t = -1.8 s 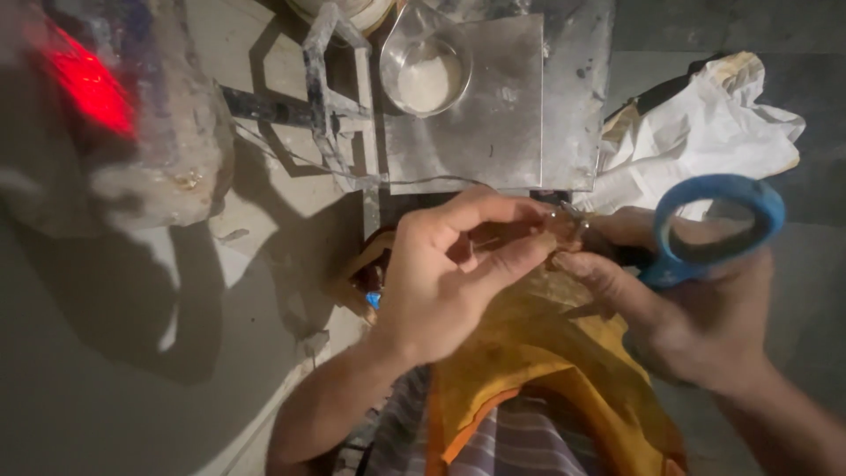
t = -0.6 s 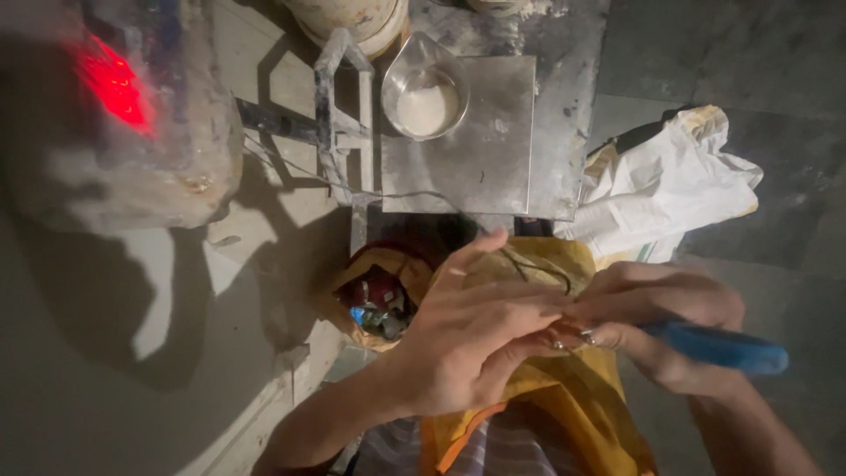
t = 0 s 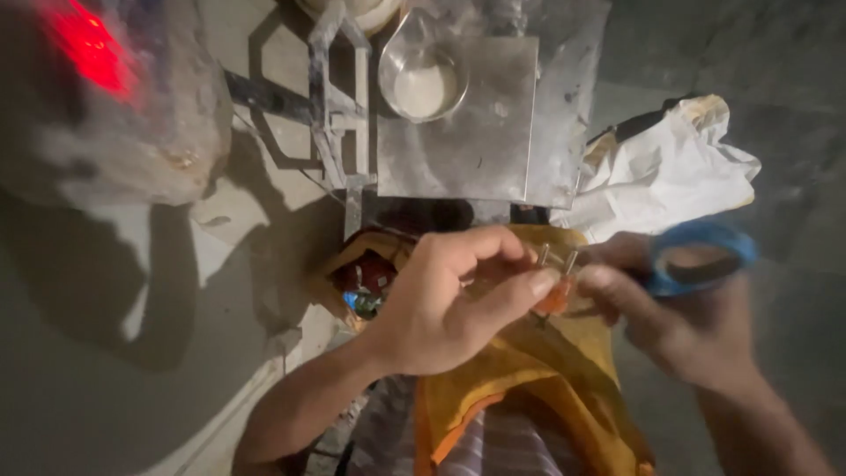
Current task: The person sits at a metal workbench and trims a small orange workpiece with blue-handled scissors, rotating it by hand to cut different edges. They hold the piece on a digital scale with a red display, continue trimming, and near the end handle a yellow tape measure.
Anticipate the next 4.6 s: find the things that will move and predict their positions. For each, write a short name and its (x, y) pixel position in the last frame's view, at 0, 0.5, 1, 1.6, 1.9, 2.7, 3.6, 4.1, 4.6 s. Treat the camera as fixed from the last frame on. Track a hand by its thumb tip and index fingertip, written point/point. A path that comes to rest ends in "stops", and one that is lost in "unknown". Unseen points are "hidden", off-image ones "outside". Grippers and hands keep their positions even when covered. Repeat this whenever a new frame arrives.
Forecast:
orange two-pin plug with cord: (553, 288) (557, 308) (560, 301) (562, 293) (549, 283) (578, 271) (575, 321) (561, 309) (568, 313)
blue-handled scissors: (677, 280) (653, 435) (618, 427) (607, 414) (602, 394) (708, 325) (671, 298) (708, 377) (616, 438)
left hand: (541, 286)/(543, 289) (555, 316)/(550, 323) (553, 312)/(550, 309) (559, 307)/(556, 301) (558, 294)/(551, 281) (567, 279)/(562, 265) (556, 330)/(552, 343) (557, 315)/(557, 324) (568, 330)/(574, 316)
right hand: (596, 281)/(591, 271) (647, 411)/(630, 339) (624, 419)/(621, 337) (623, 393)/(614, 323) (611, 373)/(598, 310) (624, 307)/(617, 295) (591, 329)/(577, 320) (646, 373)/(641, 314) (613, 430)/(618, 356)

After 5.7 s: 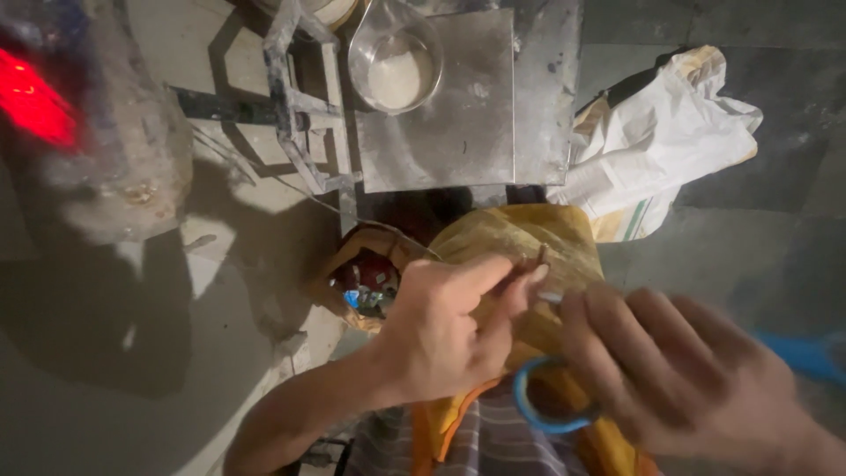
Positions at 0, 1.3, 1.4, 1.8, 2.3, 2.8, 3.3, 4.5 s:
orange two-pin plug with cord: (526, 275) (541, 292) (543, 296) (549, 293) (530, 264) (519, 249) (561, 305) (530, 256)
blue-handled scissors: (588, 390) (604, 415) (589, 418) (582, 413) (592, 389) (658, 287) (591, 431) (597, 336)
left hand: (526, 292)/(521, 294) (546, 302)/(546, 294) (550, 308)/(545, 300) (554, 312)/(551, 298) (529, 280)/(530, 280) (526, 250)/(527, 248) (567, 322)/(571, 302) (543, 270)/(512, 277)
right hand: (598, 346)/(586, 301) (611, 417)/(610, 334) (609, 401)/(608, 332) (600, 401)/(590, 324) (561, 357)/(563, 306) (593, 310)/(589, 281) (609, 412)/(605, 344) (553, 346)/(553, 279)

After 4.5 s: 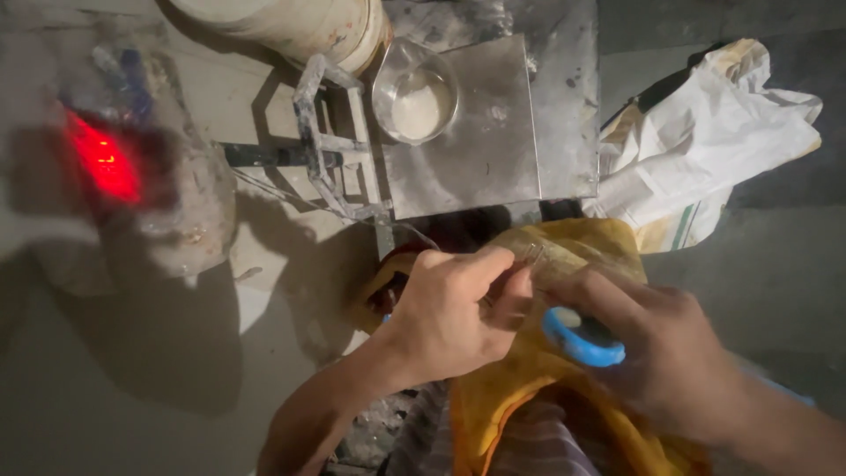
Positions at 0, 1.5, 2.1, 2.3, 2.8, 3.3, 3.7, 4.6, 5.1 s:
orange two-pin plug with cord: (521, 268) (560, 418) (574, 425) (565, 398) (522, 297) (521, 309) (528, 302) (522, 240) (538, 234)
blue-handled scissors: (595, 344) (658, 313) (670, 319) (635, 317) (697, 425) (624, 430) (607, 412) (576, 265) (610, 314)
left hand: (532, 281)/(506, 289) (505, 429)/(516, 430) (520, 442)/(531, 442) (548, 396)/(555, 392) (515, 303)/(525, 308) (533, 318)/(517, 334) (531, 314)/(518, 319) (530, 238)/(520, 236) (537, 236)/(534, 228)
right hand: (554, 356)/(548, 290) (572, 429)/(578, 403) (564, 428)/(581, 407) (568, 421)/(569, 389) (649, 337)/(659, 313) (640, 396)/(617, 352) (622, 371)/(607, 334) (552, 266)/(550, 247) (561, 269)/(556, 273)

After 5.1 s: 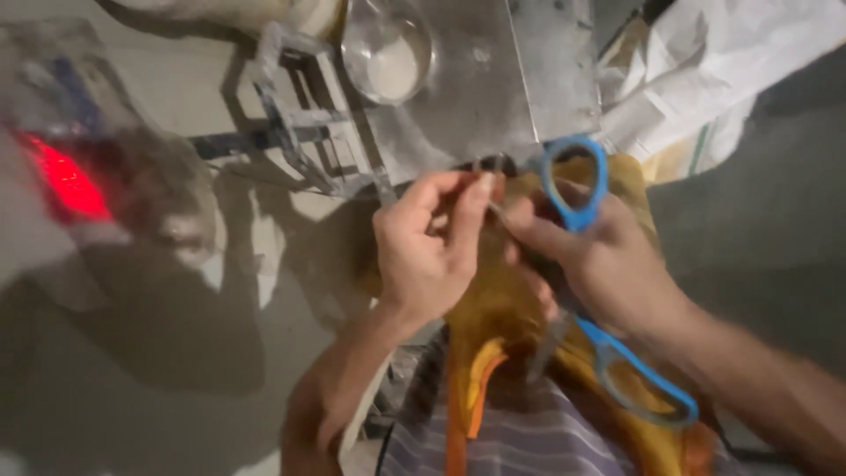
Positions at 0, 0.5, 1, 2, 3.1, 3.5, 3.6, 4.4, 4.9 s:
orange two-pin plug with cord: (486, 186) (513, 252) (522, 279) (515, 228) (475, 197) (498, 252) (502, 261) (517, 291) (511, 289)
blue-handled scissors: (579, 271) (588, 333) (600, 408) (576, 334) (666, 234) (690, 313) (707, 324) (742, 380) (730, 334)
left hand: (483, 189)/(483, 180) (518, 261)/(510, 267) (533, 291)/(515, 294) (511, 237)/(517, 230) (464, 188)/(476, 189) (487, 240)/(498, 245) (495, 254)/(503, 257) (523, 296)/(504, 303) (503, 291)/(488, 296)
right hand: (520, 225)/(516, 229) (687, 359)/(664, 318) (628, 381)/(585, 319) (600, 297)/(579, 254) (642, 181)/(628, 196) (630, 334)/(629, 312) (641, 343)/(643, 321) (712, 382)/(697, 350) (696, 357)/(666, 332)

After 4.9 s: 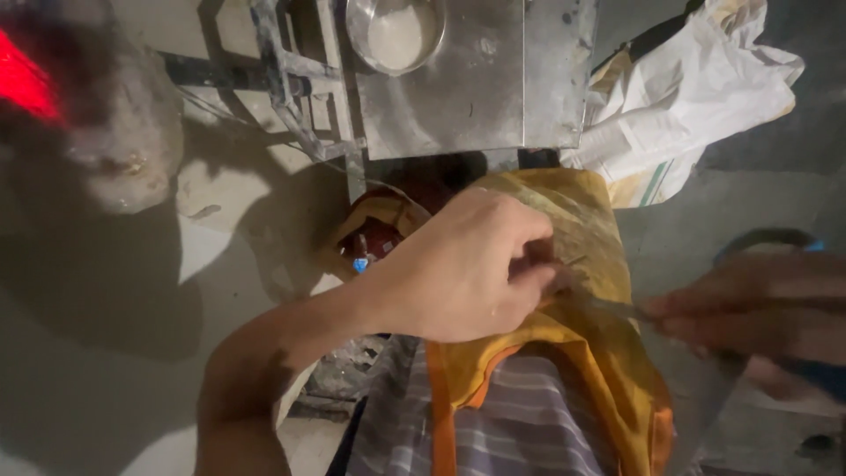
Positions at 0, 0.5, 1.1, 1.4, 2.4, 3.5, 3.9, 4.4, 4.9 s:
orange two-pin plug with cord: (555, 276) (549, 204) (573, 243) (581, 257) (577, 247) (565, 212) (571, 219) (590, 235) (579, 237)
blue-handled scissors: (747, 341) (719, 325) (765, 312) (747, 399) (698, 369) (612, 337) (619, 396) (568, 371) (523, 367)
left hand: (547, 278)/(528, 281) (561, 208)/(552, 211) (571, 225)/(568, 228) (586, 247)/(575, 248) (582, 244)/(570, 239) (564, 208)/(558, 195) (553, 198)/(556, 194) (581, 237)/(557, 213) (588, 265)/(546, 220)
right hand: (710, 360)/(684, 335) (652, 312)/(644, 297) (767, 302)/(738, 284) (675, 326)/(659, 295) (652, 356)/(622, 311) (576, 334)/(594, 249) (608, 377)/(606, 288) (587, 356)/(594, 297) (562, 358)/(578, 302)

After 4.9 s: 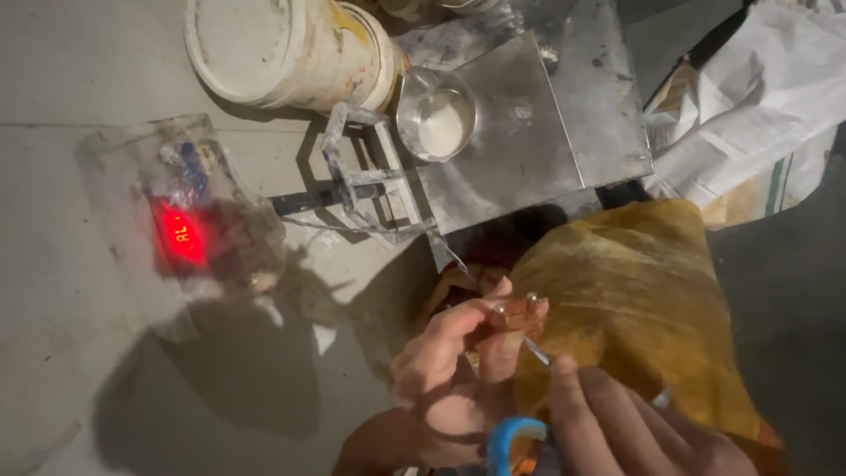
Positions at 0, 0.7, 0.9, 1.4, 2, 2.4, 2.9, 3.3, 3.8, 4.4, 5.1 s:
orange two-pin plug with cord: (518, 317) (502, 290) (501, 289) (517, 332) (527, 328) (530, 326) (517, 289) (512, 256) (521, 297) (529, 303) (529, 306)
blue-handled scissors: (531, 434) (611, 351) (704, 387) (626, 434) (600, 435) (586, 438) (597, 384) (610, 317) (650, 285) (651, 286) (633, 286)
left hand: (519, 344)/(496, 303) (501, 301)/(480, 278) (499, 297)/(483, 278) (521, 329)/(493, 313) (536, 342)/(521, 324) (537, 338)/(525, 325) (522, 283)/(516, 274) (510, 255)/(507, 247) (517, 302)/(518, 286) (520, 331)/(533, 308) (512, 317)/(531, 310)
right hand: (570, 422)/(579, 364) (547, 352)/(551, 349) (619, 388)/(620, 364) (642, 431)/(638, 355) (620, 417)/(610, 364) (631, 398)/(606, 364) (612, 381)/(584, 316) (568, 324)/(552, 290) (567, 315)/(569, 279) (570, 314)/(565, 279) (563, 315)/(556, 290)

